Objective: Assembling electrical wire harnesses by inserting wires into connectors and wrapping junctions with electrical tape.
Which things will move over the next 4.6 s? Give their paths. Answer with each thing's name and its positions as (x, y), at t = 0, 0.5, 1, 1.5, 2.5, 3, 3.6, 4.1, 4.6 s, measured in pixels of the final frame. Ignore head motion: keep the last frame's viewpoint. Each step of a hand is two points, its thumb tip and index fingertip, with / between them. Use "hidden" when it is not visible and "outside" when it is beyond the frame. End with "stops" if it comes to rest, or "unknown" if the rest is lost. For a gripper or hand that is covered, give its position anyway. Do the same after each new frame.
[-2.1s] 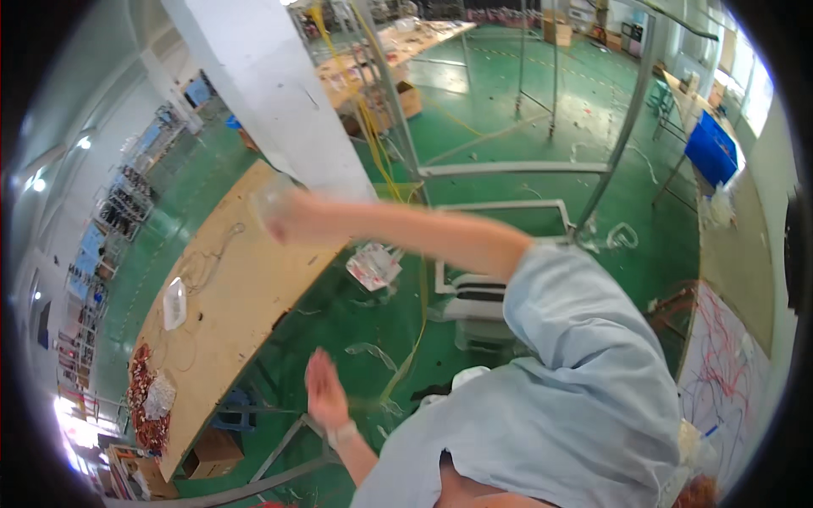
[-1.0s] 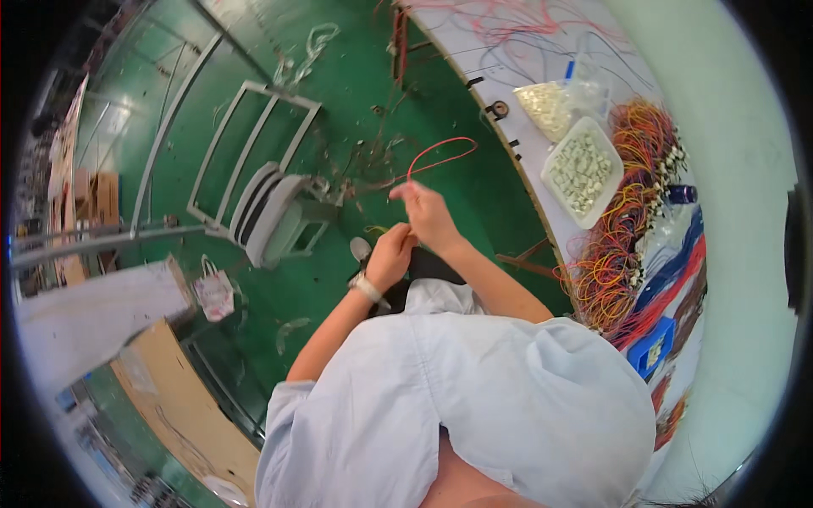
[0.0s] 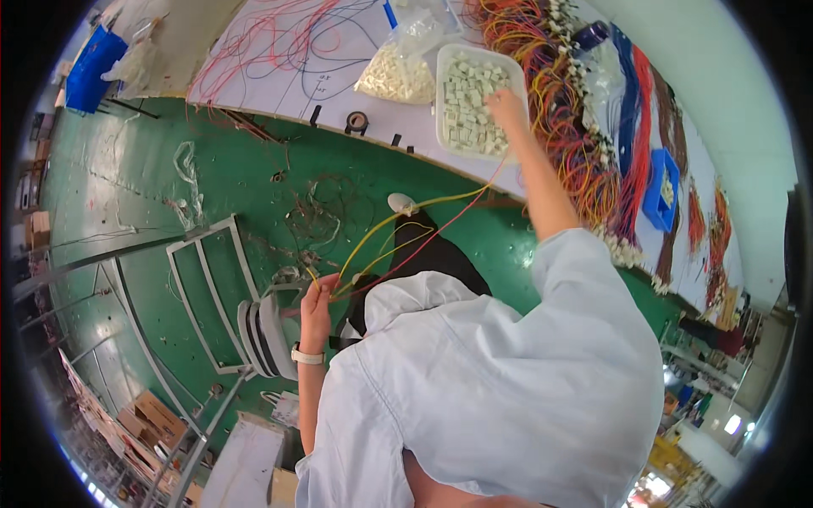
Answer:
yellow and red wire harness: (396, 229) (412, 155) (365, 186) (234, 285) (203, 326) (245, 252) (356, 258) (340, 272) (338, 273)
white connector housing: hidden (425, 114) (330, 183) (237, 317) (222, 352) (264, 304) hidden hidden hidden
left hand: (327, 283)/(339, 276) (388, 137)/(404, 135) (297, 185)/(333, 184) (221, 326)/(235, 312) (232, 351)/(214, 347) (262, 301)/(267, 299) (390, 340)/(396, 352) (358, 319)/(365, 325) (362, 317)/(367, 323)
right hand: (485, 97)/(494, 98) (429, 111)/(417, 111) (355, 140)/(354, 144) (262, 295)/(275, 293) (213, 338)/(233, 346) (266, 300)/(273, 304) (389, 263)/(399, 260) (292, 209)/(291, 207) (297, 214)/(294, 210)

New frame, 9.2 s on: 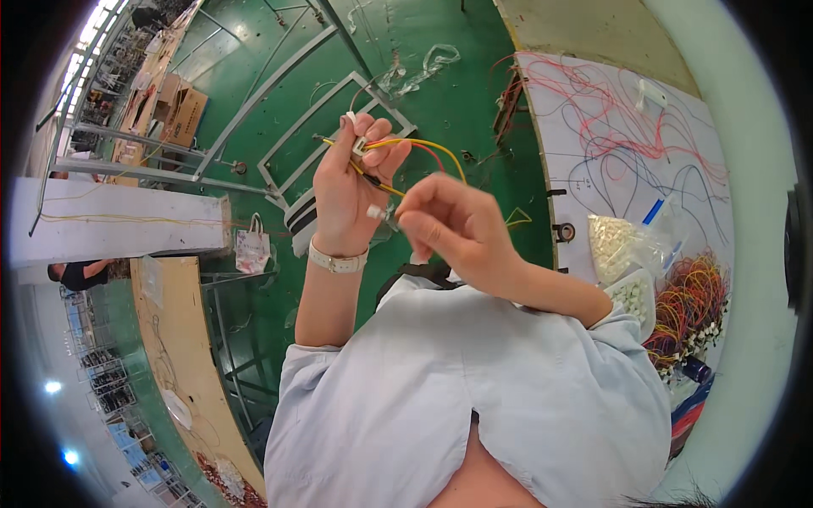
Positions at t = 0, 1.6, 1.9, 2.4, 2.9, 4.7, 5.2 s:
yellow and red wire harness: (426, 150) (437, 140) (364, 141) (431, 181) (459, 195) (581, 198) (497, 201)
white connector housing: (361, 147) (395, 150) (401, 152) (419, 145) (352, 126) (547, 211) (472, 223)
brown wire: (396, 218) (418, 158) (429, 160) (446, 162) (434, 89) hidden (528, 166)
white connector housing: hidden hidden hidden hidden hidden (566, 189) (476, 202)
left hand: (342, 118)/(358, 132) (363, 114)/(388, 133) (380, 118)/(402, 138) (379, 112)/(404, 134) (356, 103)/(370, 115) (557, 191)/(553, 188) (473, 196)/(475, 203)
right hand: (407, 219)/(404, 217) (435, 176)/(445, 175) (423, 168)/(437, 168) (438, 173)/(439, 172) (463, 223)/(468, 200) (576, 200)/(590, 175) (543, 92)/(542, 91)

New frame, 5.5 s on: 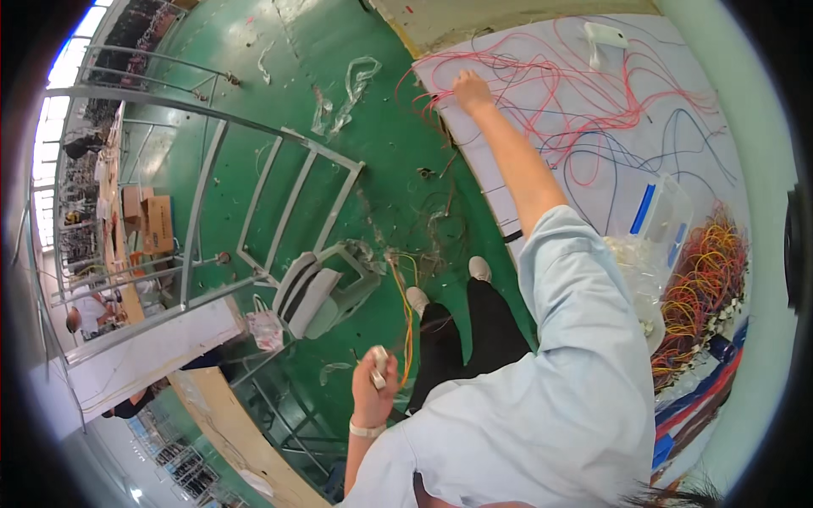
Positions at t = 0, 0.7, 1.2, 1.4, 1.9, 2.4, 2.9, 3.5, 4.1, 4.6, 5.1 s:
yellow and red wire harness: (408, 317) (425, 219) (345, 264) (342, 310) (309, 423) (258, 421) (321, 441) (344, 442) (331, 336) (339, 372) (399, 367)
white connector housing: (377, 378) (343, 210) (257, 287) (284, 320) (281, 420) (290, 445) hidden hidden (180, 422) (261, 376) (312, 351)
brown wire: (426, 260) (466, 237) (416, 277) (386, 300) (282, 375) (312, 421) (314, 412) (340, 414) (172, 369) hidden hidden
white connector housing: (379, 357) (346, 191) (242, 266) (263, 292) (269, 395) (292, 428) (301, 425) (323, 423) (168, 416) (253, 353) (318, 325)
long red wire: (464, 95) (487, 183) (439, 215) (391, 298) (309, 423) (308, 460) (322, 440) (344, 434) (316, 252) (407, 294) (447, 311)
long blue wire: hidden hidden hidden hidden hidden hidden hidden hidden (603, 213) (561, 185) (530, 255)
left hand: (369, 351)/(385, 354) (342, 193)/(344, 194) (240, 271)/(252, 265) (258, 298)/(275, 294) (253, 397)/(275, 392) (271, 427)/(299, 424) (295, 426)/(305, 423) (320, 425)/(331, 422) (169, 410)/(176, 411) (245, 352)/(257, 353) (306, 324)/(319, 331)
right hand: (459, 86)/(459, 86) (571, 185)/(578, 184) (599, 159)/(605, 151) (444, 225)/(430, 203) (314, 423)/(300, 423) (323, 455)/(309, 464) (330, 441)/(341, 450) (351, 442)/(355, 436) (521, 208)/(523, 201) (549, 181)/(554, 183) unknown

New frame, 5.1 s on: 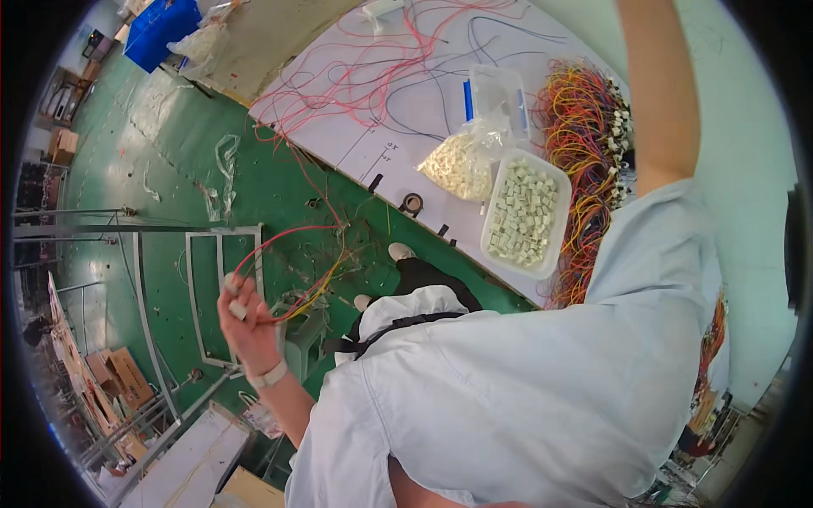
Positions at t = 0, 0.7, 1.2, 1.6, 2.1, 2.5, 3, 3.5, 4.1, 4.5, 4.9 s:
yellow and red wire harness: (311, 295) (303, 301) (279, 321) (279, 353) (287, 394) (244, 405) (279, 398) (271, 392) (245, 411) (242, 404) (283, 385)
white connector housing: (238, 309) (240, 292) (240, 322) (249, 366) (261, 402) (273, 408) stops
brown wire: hidden (262, 244) hidden hidden hidden (257, 359) (251, 356) (244, 353) (244, 351) (259, 356) (253, 339)
white connector housing: (232, 282) (233, 275) (220, 306) (227, 351) (244, 385) (257, 388) (255, 393) (245, 394) (254, 383) (254, 384) (264, 391)
long red wire: (318, 227) (285, 229) (230, 229) (249, 296) (268, 312) (266, 332) (250, 326) (253, 333) (250, 326) (256, 328) (299, 379)
long blue wire: (379, 174) (353, 316) (338, 348) (302, 284) (371, 277) (253, 344) (262, 403) (263, 394) (260, 387) (258, 390) (278, 407)
left hand: (225, 286)/(234, 285) (226, 276)/(232, 277) (215, 311)/(227, 304) (225, 355)/(236, 353) (238, 388)/(247, 382) (246, 393)/(259, 378) (243, 400)/(258, 387) (239, 402)/(245, 383) (252, 391)/(251, 378) (245, 390)/(254, 374) (251, 396)/(268, 388)

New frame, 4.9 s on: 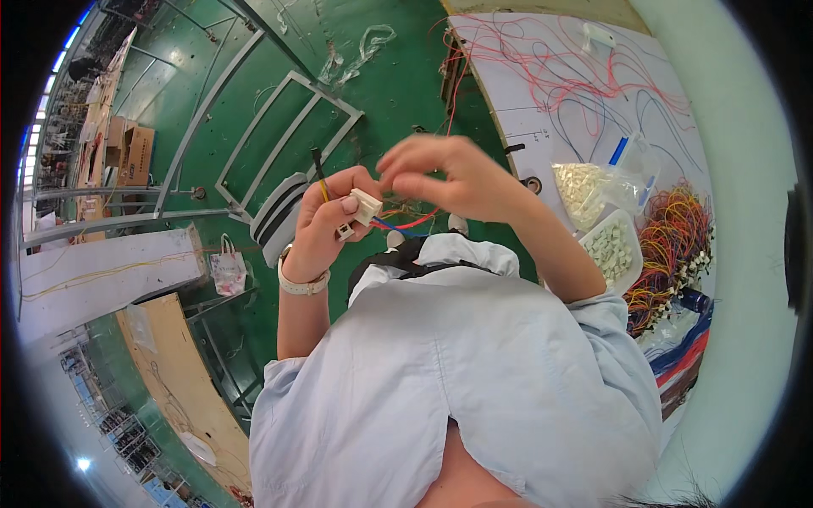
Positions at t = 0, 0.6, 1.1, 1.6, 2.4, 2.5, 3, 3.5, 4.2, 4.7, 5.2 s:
yellow and red wire harness: (394, 213) (308, 222) (353, 225) (378, 217) (390, 205) (390, 200) (387, 165) (395, 201) (374, 209) (341, 221) (332, 219)
white connector housing: (344, 231) (215, 250) (320, 214) (337, 204) (338, 194) (338, 193) (397, 179) hidden hidden (286, 204) (294, 208)
brown wire: (398, 151) (384, 141) (385, 152) (384, 154) (449, 133) (455, 149) (385, 110) (419, 138) (422, 124) (462, 97) (441, 155)
white connector housing: (363, 206) (202, 223) (349, 201) (361, 185) (366, 185) (357, 179) (427, 163) (366, 143) (348, 156) (282, 182) (294, 182)
long red wire: (419, 220) (386, 158) (434, 188) (433, 189) (424, 155) (430, 152) (466, 184) (432, 173) (437, 173) (419, 174) (409, 166)
long blue wire: (387, 226) (296, 219) (383, 208) (395, 193) (376, 204) (373, 196) (387, 183) (403, 170) (370, 181) (316, 196) (328, 204)
left hand: (348, 198)/(365, 208) (190, 229)/(206, 221) (344, 197)/(341, 203) (362, 186)/(362, 176) (356, 174)/(363, 178) (356, 172)/(361, 177) (424, 156)/(422, 154) (362, 139)/(378, 141) (335, 153)/(352, 156) (274, 182)/(286, 181) (280, 182)/(295, 182)
right hand: (405, 188)/(401, 186) (511, 103)/(506, 108) (410, 137)/(411, 144) (391, 128)/(391, 143) (519, 42)/(510, 50) (506, 48)/(497, 57) (403, 112)/(405, 120) (438, 143)/(437, 147) (488, 104)/(487, 104) (615, 59)/(605, 59) (563, 86)/(573, 90)

